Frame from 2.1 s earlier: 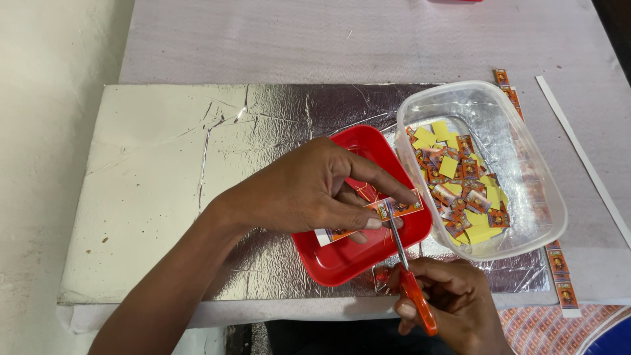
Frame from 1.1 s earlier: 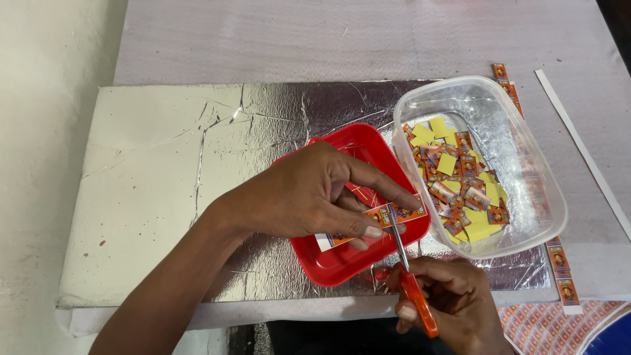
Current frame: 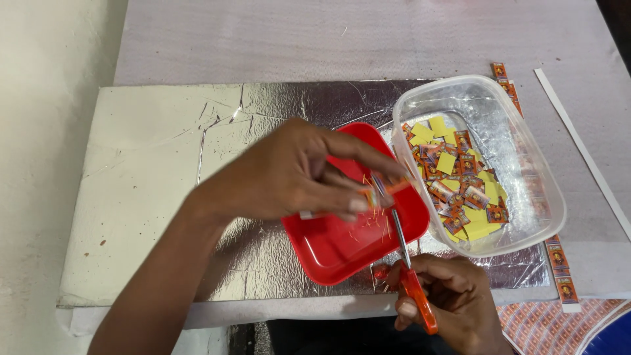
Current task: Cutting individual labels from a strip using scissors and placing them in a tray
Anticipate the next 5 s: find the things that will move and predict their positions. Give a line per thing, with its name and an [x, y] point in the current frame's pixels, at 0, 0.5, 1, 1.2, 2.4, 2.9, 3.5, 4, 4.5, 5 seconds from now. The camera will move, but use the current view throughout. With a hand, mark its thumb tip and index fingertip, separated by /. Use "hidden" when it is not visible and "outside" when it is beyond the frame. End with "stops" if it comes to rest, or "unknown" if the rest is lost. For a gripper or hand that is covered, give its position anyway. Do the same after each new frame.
orange-handled scissors: [409, 274] [410, 274] [411, 273] [422, 266] [416, 267] [417, 267] [416, 267] [420, 264] [418, 264] [424, 264]
short strip of orange labels: [350, 202] hidden hidden hidden [268, 164] stops
single small orange label: [393, 187] [302, 133] [347, 144] [376, 189] [394, 217] [394, 218] [393, 217] [389, 193] [389, 184] [400, 199]
left hand: [367, 211]/[399, 172] [305, 142]/[309, 133] [351, 155]/[349, 121] [383, 200]/[383, 165] [403, 227]/[399, 186] [405, 228]/[399, 185] [406, 228]/[399, 186] [397, 198]/[398, 185] [390, 188]/[398, 175] [405, 207]/[391, 189]
right hand: [397, 307]/[390, 283] [395, 307]/[391, 283] [398, 305]/[388, 282] [417, 304]/[395, 271] [406, 302]/[391, 276] [406, 303]/[391, 276] [404, 300]/[392, 280] [408, 294]/[393, 274] [405, 293]/[395, 275] [418, 299]/[396, 273]

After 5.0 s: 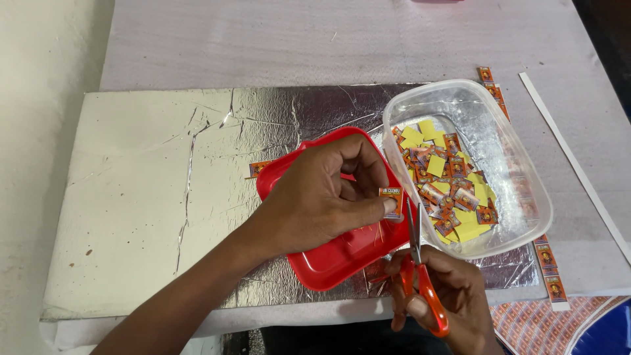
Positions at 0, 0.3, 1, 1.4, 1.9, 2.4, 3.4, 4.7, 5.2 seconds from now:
single small orange label: [390, 202] [392, 202] [392, 212] [394, 215] [393, 215] [393, 214] [396, 217] [392, 206] [398, 214]
left hand: [396, 210]/[381, 192] [398, 206]/[403, 187] [400, 217]/[400, 198] [402, 221]/[399, 201] [401, 221]/[400, 201] [401, 221]/[391, 203] [404, 226]/[392, 210] [399, 208]/[383, 196] [405, 216]/[384, 209]
right hand: [411, 302]/[388, 276] [398, 299]/[386, 274] [400, 300]/[385, 275] [400, 305]/[389, 280] [400, 302]/[383, 277] [399, 298]/[385, 278] [397, 296]/[385, 279] [404, 301]/[384, 274] [403, 301]/[386, 274]

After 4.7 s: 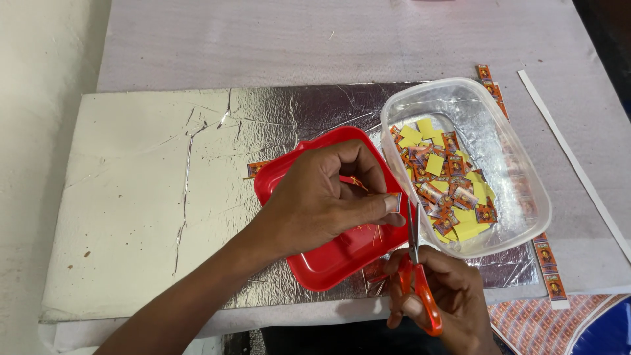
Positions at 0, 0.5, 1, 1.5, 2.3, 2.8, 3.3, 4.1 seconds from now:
single small orange label: [388, 205] [395, 214] [395, 214] [394, 215] [377, 176] [395, 205] stops
left hand: [396, 207]/[380, 195] [403, 215]/[381, 208] [401, 218]/[380, 209] [400, 217]/[381, 208] [381, 174]/[389, 166] [401, 208]/[387, 194] [402, 209]/[380, 197] [404, 207]/[380, 199]

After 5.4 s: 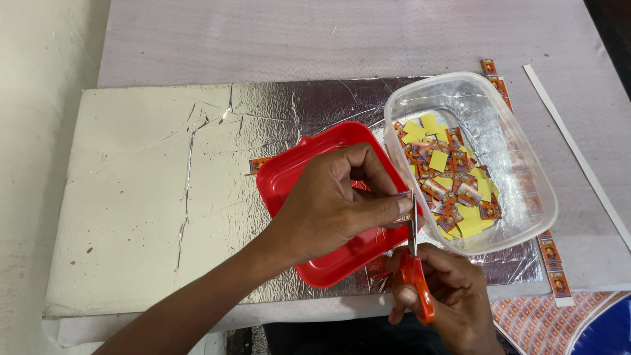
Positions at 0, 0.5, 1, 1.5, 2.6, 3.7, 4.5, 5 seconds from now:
orange-handled scissors: [414, 260] [416, 260] [414, 261] [417, 266] [418, 265] [413, 264] [414, 266] [398, 273]
short strip of orange labels: [257, 166] [257, 166] [257, 166] [257, 166] [257, 166] [352, 169] [356, 187] [360, 208]
single small orange label: [401, 207] [405, 211] [400, 213] [391, 153] hidden hidden hidden hidden
left hand: [407, 205]/[386, 195] [411, 214]/[392, 200] [405, 218]/[388, 201] [395, 152]/[387, 151] [282, 143]/[287, 119] [366, 158]/[386, 146] [364, 195]/[384, 170] [360, 217]/[393, 198]
right hand: [399, 287]/[387, 273] [402, 289]/[390, 273] [401, 290]/[385, 272] [405, 298]/[393, 276] [404, 296]/[391, 271] [401, 298]/[384, 276] [406, 303]/[388, 276] [397, 313]/[380, 277]

